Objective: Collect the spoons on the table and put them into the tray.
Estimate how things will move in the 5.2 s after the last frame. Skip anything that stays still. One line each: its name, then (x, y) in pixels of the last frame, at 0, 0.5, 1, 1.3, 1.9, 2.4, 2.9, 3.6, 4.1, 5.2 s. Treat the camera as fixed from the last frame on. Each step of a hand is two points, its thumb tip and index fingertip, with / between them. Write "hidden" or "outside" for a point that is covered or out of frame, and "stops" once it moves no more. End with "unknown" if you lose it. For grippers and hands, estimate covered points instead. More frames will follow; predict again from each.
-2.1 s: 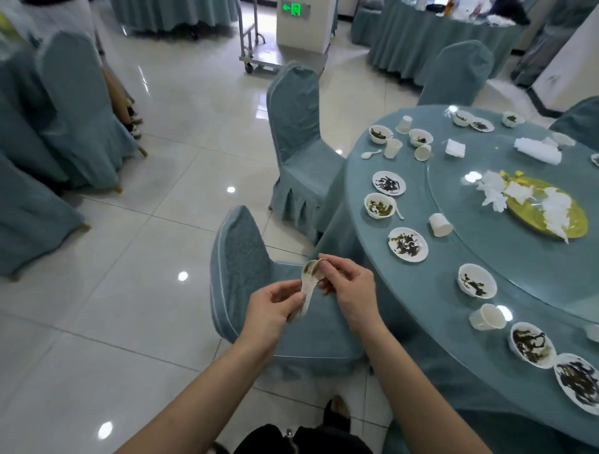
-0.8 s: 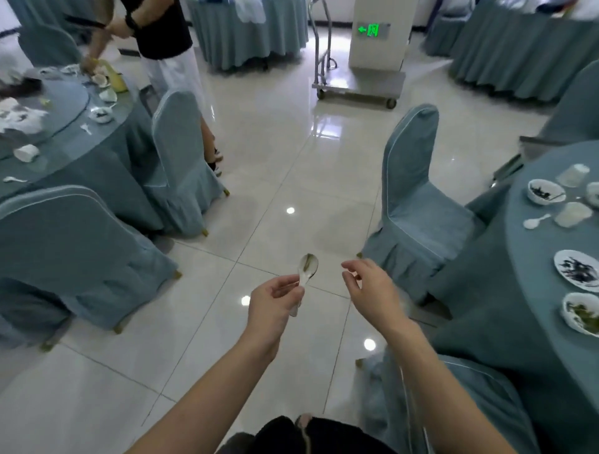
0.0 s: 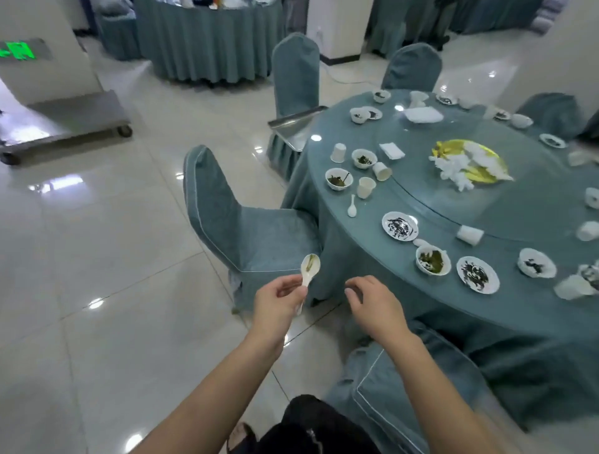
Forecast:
white ceramic spoon(s) with green smear: (308, 273) (340, 218) (377, 191) (377, 189) (376, 182) (386, 166) (376, 162) (337, 165) (328, 165) (187, 154)
white ceramic spoon with brown smear: (424, 244) (424, 244) (420, 251) (421, 253) (430, 240) (401, 188) (371, 183) (330, 181) (320, 181) hidden
white ceramic spoon with dark sauce streaks: (352, 207) (352, 207) (352, 207) (352, 207) (352, 207) (352, 207) (352, 207) (352, 207) (354, 204) (202, 165)
left hand: (305, 290)/(303, 279) (336, 227)/(336, 220) (373, 198)/(373, 195) (372, 194)/(372, 191) (371, 188)/(372, 184) (382, 173)/(382, 168) (375, 168)/(376, 161) (335, 172)/(334, 165) (327, 174)/(324, 166) (187, 159)/(191, 152)
right hand: (348, 289)/(346, 284) (394, 245)/(391, 246) (426, 238)/(424, 238) (427, 243)/(427, 239) (434, 227)/(436, 230) (410, 168)/(407, 170) (381, 165)/(380, 159) (361, 205)/(360, 205) (352, 204)/(357, 203) (198, 143)/(195, 141)

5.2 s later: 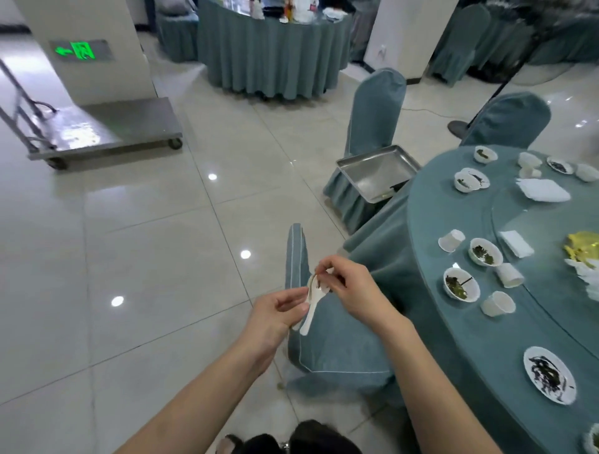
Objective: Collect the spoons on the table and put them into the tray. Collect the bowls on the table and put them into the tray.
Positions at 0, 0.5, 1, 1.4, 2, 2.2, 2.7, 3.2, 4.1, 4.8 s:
white ceramic spoon with dark sauce streaks: (314, 298) (227, 233) (240, 134) (292, 116) (363, 91) (376, 94) (405, 110) (402, 157) (414, 176) (415, 172)
left hand: (308, 309)/(312, 293) (225, 239)/(227, 233) (234, 149)/(237, 143) (286, 126)/(288, 123) (356, 96)/(359, 96) (369, 98)/(372, 99) (398, 114)/(401, 113) (397, 160)/(398, 160) (410, 179)/(411, 179) (416, 146)/(417, 148)
right hand: (322, 277)/(319, 277) (239, 225)/(234, 221) (254, 131)/(252, 129) (315, 137)/(318, 136) (372, 109)/(376, 111) (387, 113)/(389, 116) (415, 122)/(415, 125) (414, 157)/(414, 159) (413, 178)/(418, 179) (416, 150)/(420, 152)

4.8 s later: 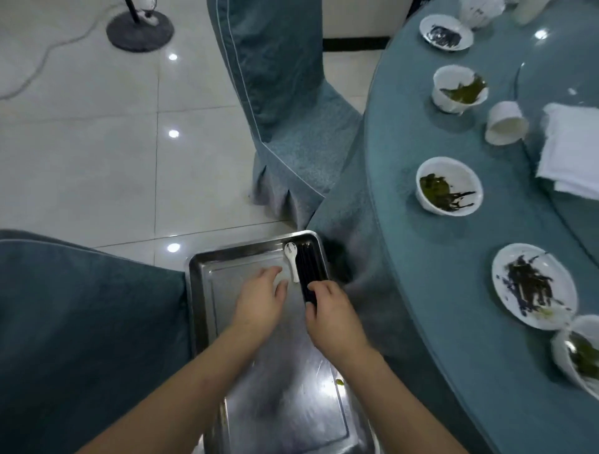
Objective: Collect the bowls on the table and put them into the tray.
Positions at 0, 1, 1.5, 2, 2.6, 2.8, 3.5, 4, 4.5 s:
white bowl with green leftovers and dark specks: (580, 354) (580, 354) (594, 363) outside outside outside outside outside outside
left hand: (283, 281)/(279, 270) outside outside/(597, 357) outside outside outside outside unknown
right hand: (310, 302)/(309, 285) outside outside outside outside outside outside outside outside

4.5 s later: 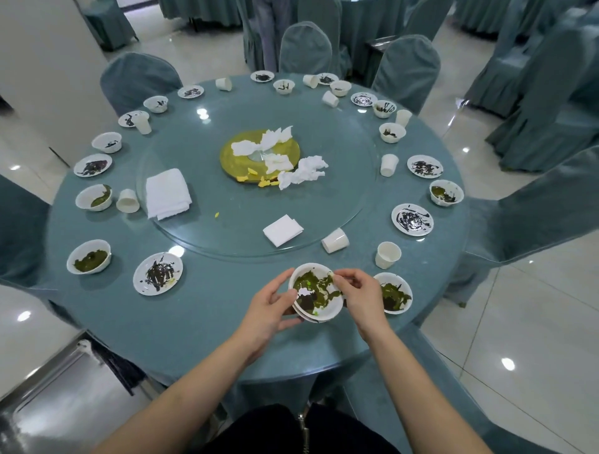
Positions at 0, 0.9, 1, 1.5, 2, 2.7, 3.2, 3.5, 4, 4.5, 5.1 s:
white bowl with scattered green and dark leftovers: (315, 291) (325, 281) (326, 282) (320, 286) (315, 288) hidden hidden hidden hidden hidden hidden
white bowl with green leaves and brown sauce: (393, 294) (393, 294) (393, 294) (393, 294) (376, 290) (261, 312) outside outside hidden outside outside
left hand: (298, 291)/(296, 272) (307, 283)/(309, 261) (311, 286)/(308, 261) (306, 300)/(304, 270) (302, 300)/(298, 272) (229, 318)/(231, 302) outside outside unknown
right hand: (335, 278)/(333, 274) (347, 275)/(345, 262) (349, 274)/(347, 264) (386, 291)/(385, 293) (389, 308)/(384, 310) (278, 292)/(273, 292) outside outside outside outside outside

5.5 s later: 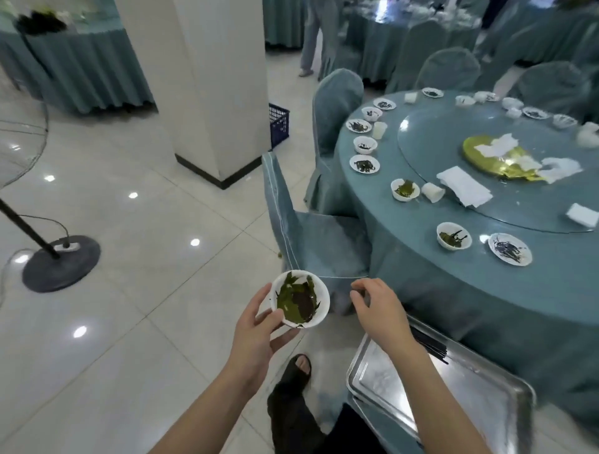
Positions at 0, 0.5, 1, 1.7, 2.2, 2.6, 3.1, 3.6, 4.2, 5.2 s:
white bowl with green leaves and brown sauce: (299, 299) (347, 198) (367, 187) (345, 160) hidden hidden hidden hidden hidden hidden
white bowl with green leftovers and dark streaks: (454, 236) (454, 236) (452, 234) (365, 186) (327, 175) (321, 154) (325, 148) (315, 142) hidden hidden
white bowl with green smear on one side: (405, 190) (405, 190) (405, 190) (405, 190) (405, 190) (405, 190) (407, 190) (374, 167) (288, 107) (305, 87)
left hand: (281, 313)/(275, 287) (334, 203)/(334, 187) (354, 189)/(355, 176) (344, 160)/(350, 149) (307, 151)/(315, 144) (306, 137)/(311, 130) (316, 133)/(320, 127) (303, 127)/(309, 122) (267, 76)/(274, 75) (292, 66)/(298, 61)
right hand: (354, 291)/(352, 288) (416, 226)/(414, 228) (442, 244)/(444, 240) (378, 171)/(374, 173) (339, 163)/(342, 164) (367, 176)/(365, 179) (401, 185)/(396, 190) (365, 165)/(364, 166) (291, 95)/(291, 97) (313, 73)/(316, 77)

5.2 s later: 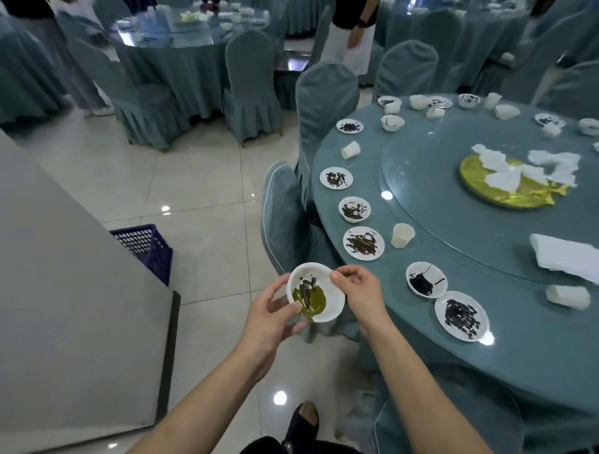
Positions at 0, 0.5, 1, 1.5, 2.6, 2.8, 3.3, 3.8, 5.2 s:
white bowl with green smear on one side: (315, 292) (337, 248) (317, 229) (268, 198) hidden hidden hidden hidden hidden
white bowl with black sauce: (426, 280) (426, 279) (409, 272) (314, 223) (272, 155) (278, 153) (292, 133) hidden hidden
white bowl with dark brown scraps: (354, 210) (354, 210) (354, 210) (354, 210) (355, 209) (359, 215) (337, 149) (283, 106) (320, 77)
left hand: (304, 305)/(295, 278) (323, 255)/(321, 233) (301, 231)/(305, 214) (262, 199)/(272, 184) (254, 138)/(262, 130) (262, 135)/(269, 129) (277, 113)/(284, 109) (263, 77)/(271, 79) (309, 57)/(316, 54)
right hand: (332, 272)/(336, 271) (418, 286)/(418, 294) (402, 284)/(401, 285) (310, 209)/(308, 217) (341, 208)/(336, 210) (342, 213)/(339, 213) (323, 142)/(321, 143) (283, 91)/(282, 92) (327, 62)/(326, 62)

